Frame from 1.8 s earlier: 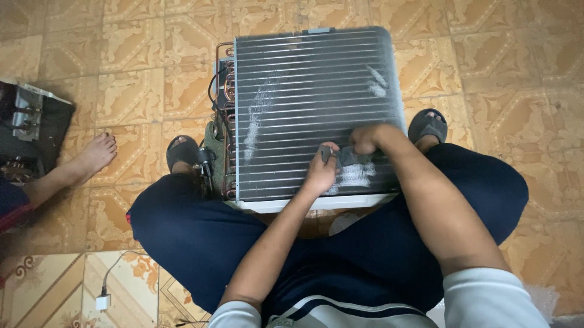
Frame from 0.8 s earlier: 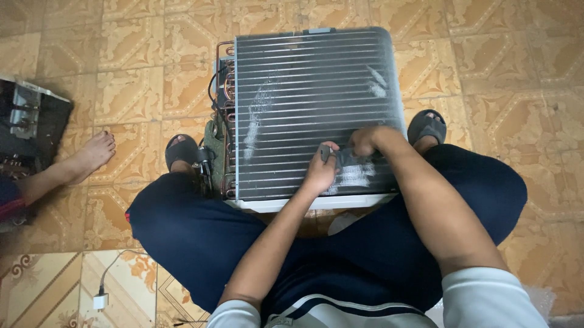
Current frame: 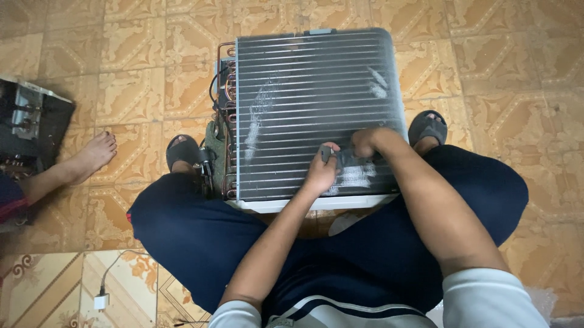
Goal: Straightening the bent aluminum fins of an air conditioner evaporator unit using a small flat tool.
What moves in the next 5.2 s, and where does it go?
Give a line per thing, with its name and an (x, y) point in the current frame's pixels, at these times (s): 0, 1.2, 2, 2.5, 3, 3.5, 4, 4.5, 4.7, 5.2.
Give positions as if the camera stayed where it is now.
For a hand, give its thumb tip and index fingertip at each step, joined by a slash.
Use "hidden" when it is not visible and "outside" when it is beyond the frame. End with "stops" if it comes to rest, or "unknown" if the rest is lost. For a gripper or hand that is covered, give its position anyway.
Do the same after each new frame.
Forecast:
bent flat metal strip tool: (327, 155) (329, 156) (326, 154) (327, 154) (326, 154) (326, 153) (324, 154) (296, 144) (309, 145) (310, 153)
wider flat metal strip tool: (353, 155) (355, 152) (351, 154) (352, 155) (351, 155) (350, 155) (360, 137) (365, 128) stops
left hand: (334, 156)/(339, 150) (335, 157)/(341, 151) (333, 155)/(338, 150) (334, 155)/(339, 150) (333, 156)/(339, 150) (333, 156)/(339, 150) (330, 155)/(336, 150) (299, 138)/(303, 131) (316, 161)/(334, 153) (325, 170)/(336, 164)
right hand: (360, 154)/(366, 159) (360, 146)/(359, 149) (360, 147)/(362, 151) (361, 150)/(363, 152) (360, 149)/(363, 152) (355, 150)/(356, 152) (367, 137)/(367, 138) (367, 129)/(367, 122) stops

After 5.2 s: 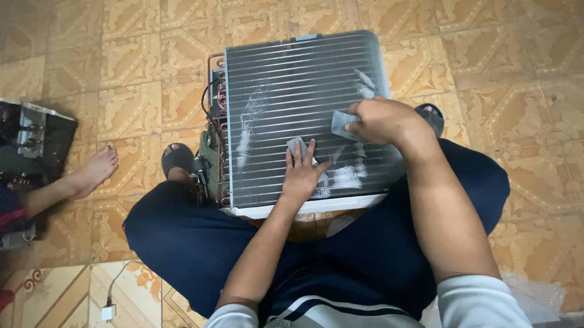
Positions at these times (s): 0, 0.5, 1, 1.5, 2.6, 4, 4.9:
bent flat metal strip tool: (303, 155) (303, 154) (303, 152) (307, 147) (303, 146) (306, 149) (304, 143)
wider flat metal strip tool: (349, 126) (350, 124) (354, 122) (342, 119) (301, 122) (309, 133) (303, 164)
left hand: (318, 171)/(329, 165) (317, 172)/(331, 163) (318, 170)/(331, 161) (317, 169)/(335, 160) (311, 167)/(328, 160) (312, 170)/(326, 163) (304, 168)/(313, 153)
right hand: (350, 128)/(351, 119) (350, 127)/(351, 116) (355, 125)/(355, 117) (345, 122)/(346, 121) (308, 130)/(317, 130) (314, 143)/(315, 131) (317, 177)/(302, 157)

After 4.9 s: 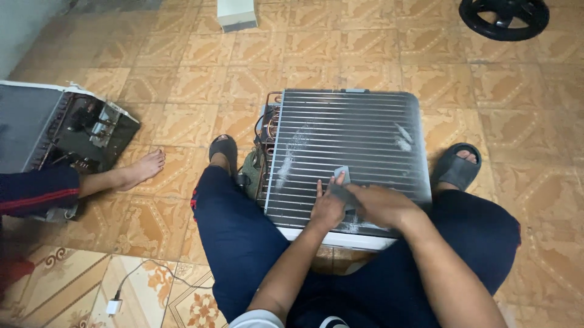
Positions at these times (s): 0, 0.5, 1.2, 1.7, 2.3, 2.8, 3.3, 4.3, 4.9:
bent flat metal strip tool: (343, 180) (345, 184) (325, 179) (316, 173) (319, 168) (325, 171) (323, 172) (326, 169) (323, 168)
wider flat metal strip tool: (348, 197) (370, 192) (371, 165) (360, 171) (367, 167) (363, 172) (381, 160) (371, 156) (367, 166)
left hand: (340, 203)/(350, 192) (343, 206)/(357, 183) (330, 182)/(327, 180) (310, 174)/(307, 173) (312, 179)/(308, 183) (316, 185)/(311, 189) (315, 182)/(312, 187) stops
right hand: (360, 211)/(347, 190) (381, 204)/(386, 200) (374, 162)/(377, 163) (372, 176)/(371, 177) (379, 178)/(380, 178) (382, 184)/(380, 179) (397, 175)/(395, 167) (380, 169)/(384, 171) (373, 175)/(380, 173)

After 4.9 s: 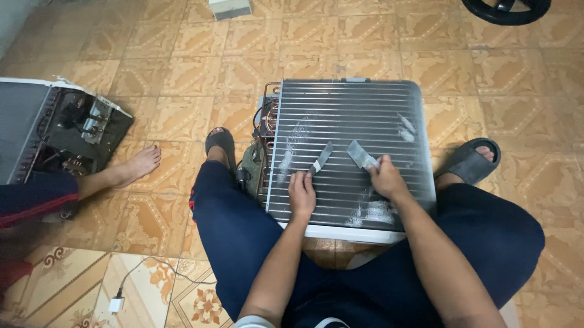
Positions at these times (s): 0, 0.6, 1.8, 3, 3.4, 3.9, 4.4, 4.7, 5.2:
bent flat metal strip tool: (319, 162) (319, 165) (318, 165) (319, 166) (318, 166) (330, 190) stops
wider flat metal strip tool: (364, 159) (358, 165) (369, 148) (366, 177) (366, 186) (368, 191) (373, 186) stops
left hand: (309, 175)/(310, 180) (310, 176)/(311, 176) (309, 175)/(310, 175) (310, 176)/(312, 177) (309, 176)/(311, 180) (323, 201)/(322, 206) stops
right hand: (371, 168)/(378, 165) (365, 172)/(366, 170) (374, 155)/(380, 155) (375, 195)/(377, 185) (371, 200)/(372, 194) (374, 201)/(375, 197) (378, 199)/(378, 202) stops

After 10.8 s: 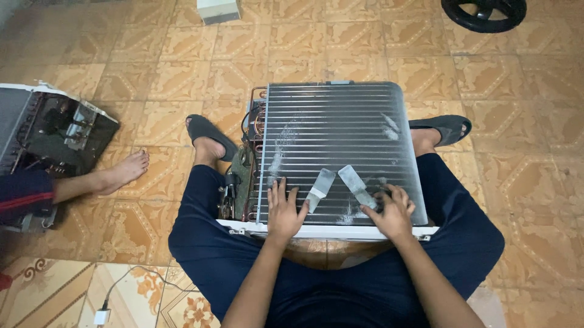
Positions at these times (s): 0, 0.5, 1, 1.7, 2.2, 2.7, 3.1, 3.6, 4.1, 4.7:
wider flat metal strip tool: (358, 187) (357, 189) (358, 188) (376, 166) (385, 161) (384, 157) (376, 166) (363, 175) (365, 191) (392, 185)
left hand: (308, 202)/(297, 189) (307, 200)/(296, 189) (306, 201)/(298, 194) (316, 212)/(310, 207) (325, 234)/(313, 221) (323, 233)/(313, 222) (322, 235)/(312, 227) (289, 226)/(283, 219) (299, 215)/(294, 217) (321, 207)/(308, 210)
right hand: (363, 206)/(373, 199) (365, 205)/(375, 196) (363, 207)/(374, 197) (381, 180)/(385, 176) (392, 177)/(397, 172) (392, 176)/(396, 169) (384, 183)/(386, 177) (377, 189)/(376, 182) (375, 204)/(379, 195) (412, 188)/(413, 192)

